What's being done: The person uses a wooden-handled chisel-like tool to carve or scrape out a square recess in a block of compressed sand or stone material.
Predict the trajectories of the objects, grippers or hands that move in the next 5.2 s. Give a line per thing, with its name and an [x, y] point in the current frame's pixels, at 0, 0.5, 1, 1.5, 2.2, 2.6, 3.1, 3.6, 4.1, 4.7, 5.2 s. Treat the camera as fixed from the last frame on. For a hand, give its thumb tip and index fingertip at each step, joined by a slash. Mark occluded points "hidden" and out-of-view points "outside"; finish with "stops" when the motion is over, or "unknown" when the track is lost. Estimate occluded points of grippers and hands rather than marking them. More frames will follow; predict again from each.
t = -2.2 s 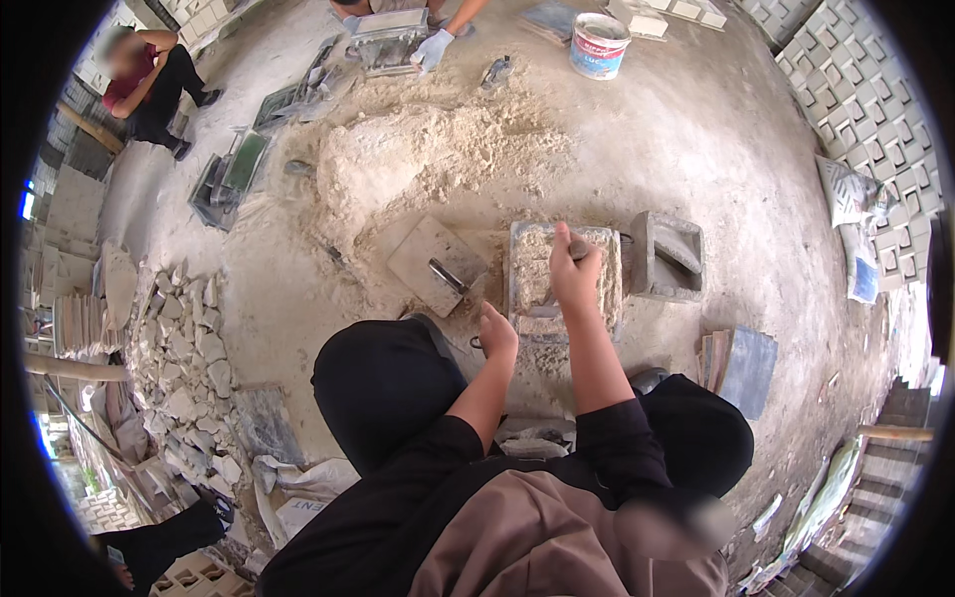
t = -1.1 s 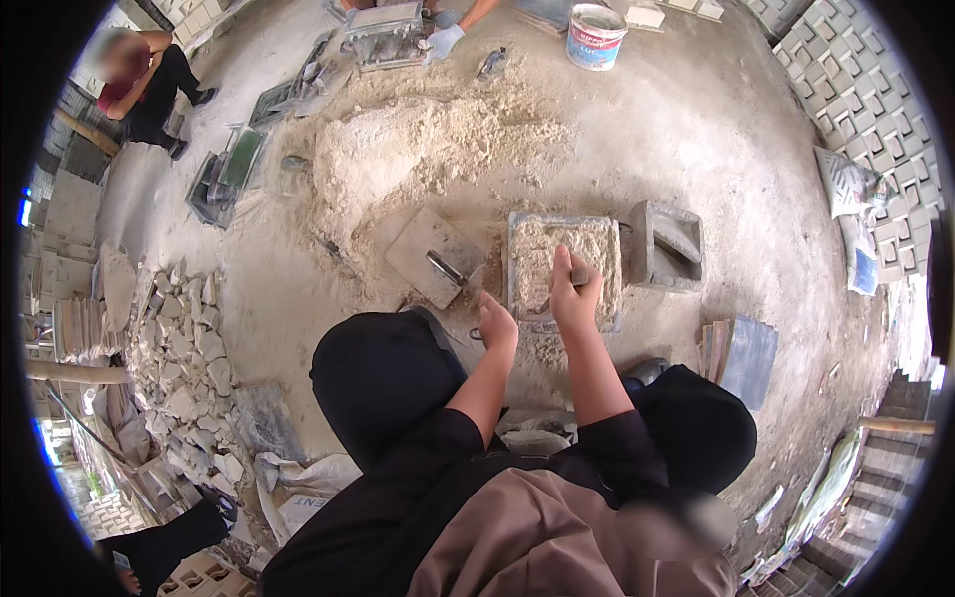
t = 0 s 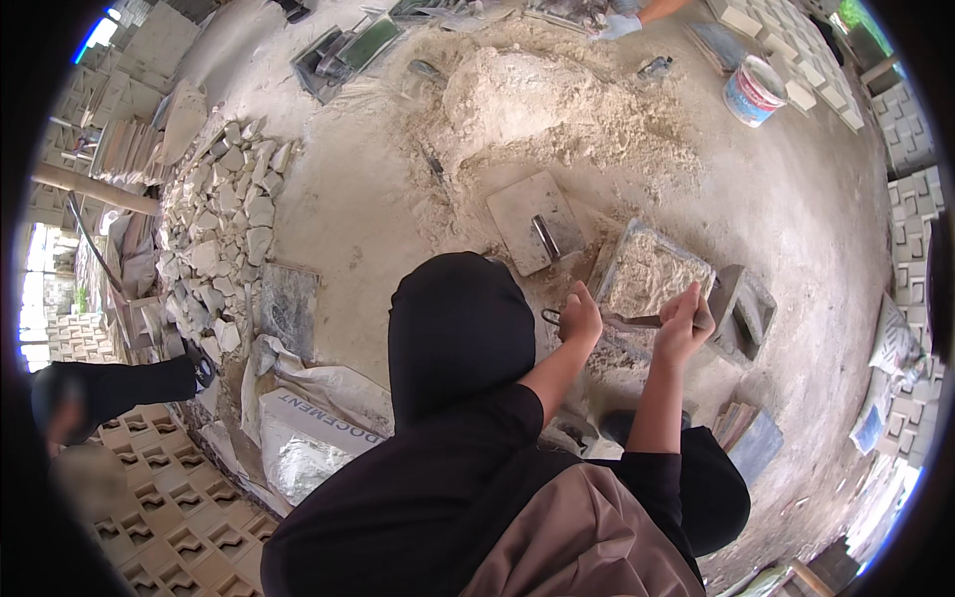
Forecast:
wooden-handled chisel-like tamping tool: [654, 321] [654, 338] [667, 340] [668, 328] [671, 330] [663, 337] [659, 329] [660, 322] [658, 316] [659, 318] [655, 329]
right hand: [698, 286]/[677, 312] [690, 313]/[669, 340] [704, 316]/[683, 340] [690, 293]/[673, 321] [696, 298]/[677, 325] [690, 304]/[670, 329] [686, 294]/[668, 322] [683, 289]/[664, 316] [675, 282]/[659, 308] [672, 288]/[656, 313] [675, 295]/[660, 322]

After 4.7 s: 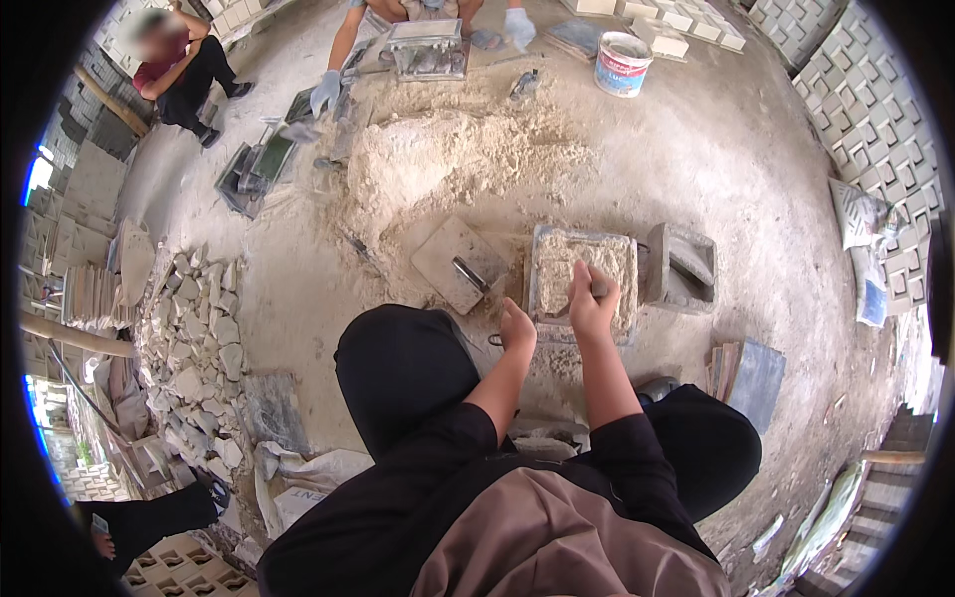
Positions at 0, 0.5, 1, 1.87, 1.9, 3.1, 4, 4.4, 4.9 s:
wooden-handled chisel-like tamping tool: [577, 300] [576, 311] [606, 314] [616, 314] [614, 316] [610, 315] [640, 318] [650, 312] [651, 315]
right hand: [578, 269]/[574, 297] [581, 273]/[578, 303] [618, 273]/[613, 304] [631, 282]/[632, 312] [631, 285]/[631, 314] [625, 282]/[626, 311] [646, 293]/[646, 320] [661, 290]/[662, 317] [661, 292]/[661, 318]

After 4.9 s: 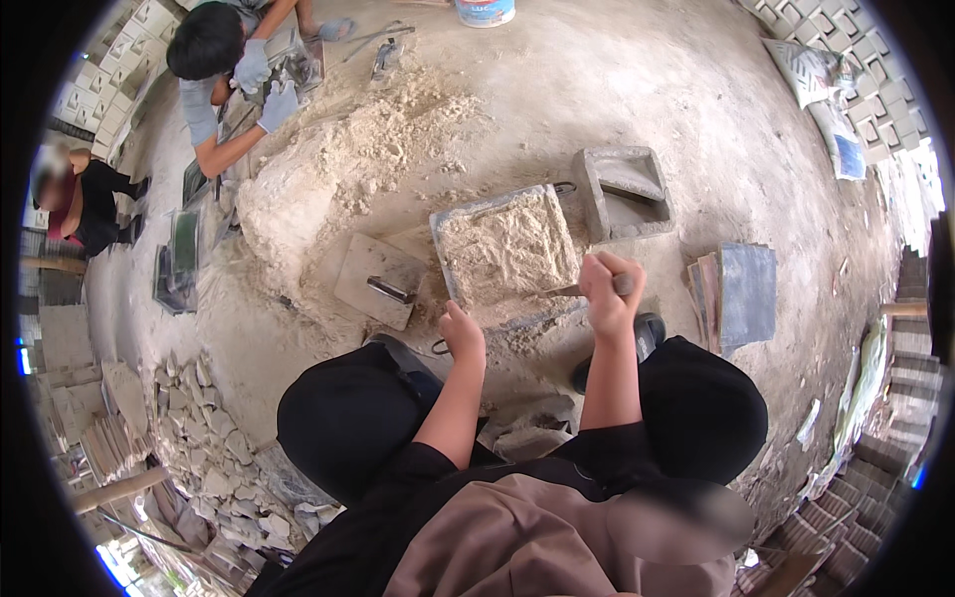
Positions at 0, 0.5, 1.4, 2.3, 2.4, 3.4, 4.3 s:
wooden-handled chisel-like tamping tool: [583, 290] [580, 294] [588, 291] [592, 290] [592, 292] [564, 304] [556, 273]
right hand: [588, 257]/[598, 289] [592, 256]/[602, 290] [599, 253]/[607, 286] [610, 265]/[612, 293] [603, 262]/[607, 291] [573, 274]/[575, 300] [566, 238]/[571, 265]

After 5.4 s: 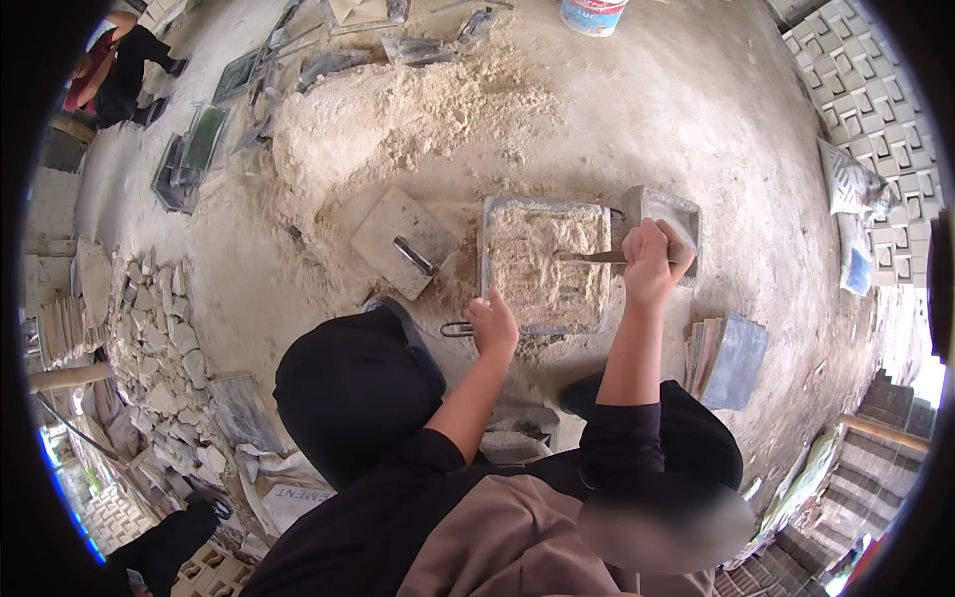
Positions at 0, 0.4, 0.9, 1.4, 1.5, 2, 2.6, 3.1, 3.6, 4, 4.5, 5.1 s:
wooden-handled chisel-like tamping tool: [618, 257] [614, 250] [613, 269] [614, 281] [613, 277] [607, 301] [617, 322] [608, 308] [613, 285] [621, 269] [622, 256] [628, 250]
left hand: [494, 288]/[480, 301] [496, 289]/[481, 302] [496, 288]/[481, 302] [497, 288]/[481, 301] [497, 288]/[480, 301] [497, 286]/[481, 299] [499, 285]/[483, 297] [498, 287]/[481, 298] [498, 285]/[481, 299] [498, 285]/[481, 299] [487, 278]/[475, 295] [467, 270]/[458, 275]
right hand: [645, 221]/[648, 257] [636, 214]/[636, 245] [640, 236]/[639, 267] [635, 256]/[630, 279] [637, 257]/[632, 280] [623, 283]/[618, 303] [637, 300]/[631, 326] [629, 282]/[622, 304] [634, 255]/[630, 282] [644, 237]/[639, 262] [634, 233]/[633, 256] [639, 233]/[647, 252]

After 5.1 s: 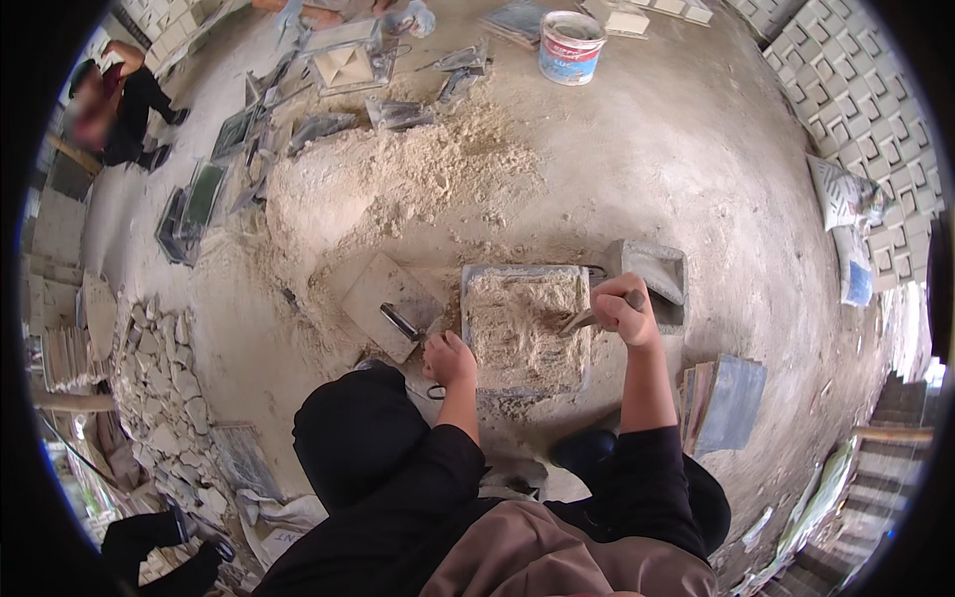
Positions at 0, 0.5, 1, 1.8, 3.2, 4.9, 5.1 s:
wooden-handled chisel-like tamping tool: [592, 315] [604, 316] [594, 281] [599, 282] [601, 334] [599, 384] [605, 375]
right hand: [602, 298]/[613, 314] [642, 287]/[633, 321] [620, 248]/[622, 280] [630, 246]/[626, 278] [627, 303]/[627, 329] [623, 358]/[617, 377] [627, 359]/[619, 377]

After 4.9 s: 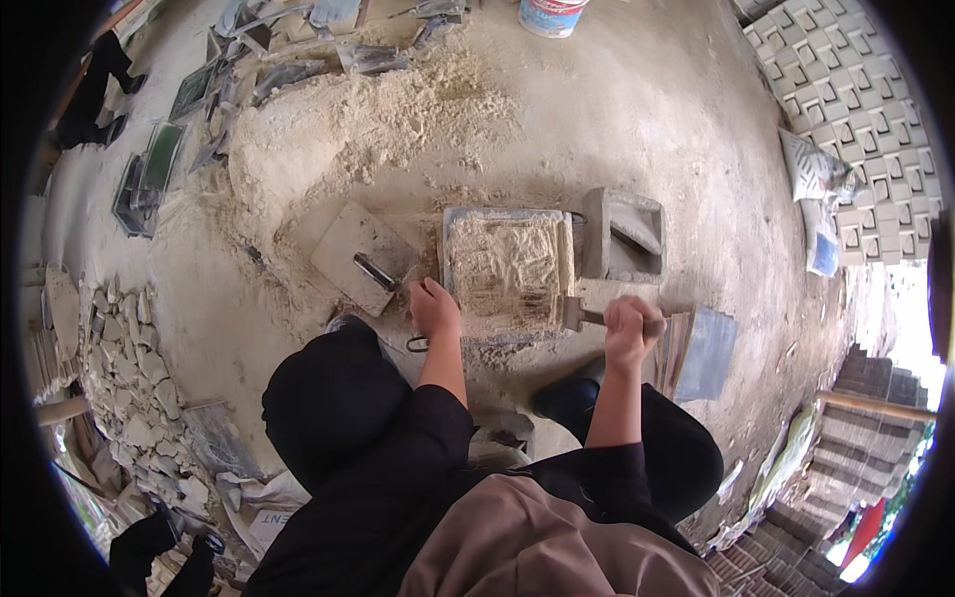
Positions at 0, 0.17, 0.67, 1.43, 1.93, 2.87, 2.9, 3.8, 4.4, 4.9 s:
wooden-handled chisel-like tamping tool: [601, 318] [607, 308] [591, 284] [606, 249] [600, 217] [596, 255] [596, 256] [605, 277] [603, 302] [606, 305]
right hand: [625, 291]/[619, 311] [629, 292]/[621, 311] [606, 260]/[603, 280] [619, 225]/[612, 244] [608, 188]/[608, 212] [608, 241]/[607, 261] [607, 244]/[605, 264] [627, 256]/[624, 278] [618, 293]/[615, 310] [622, 292]/[622, 312]

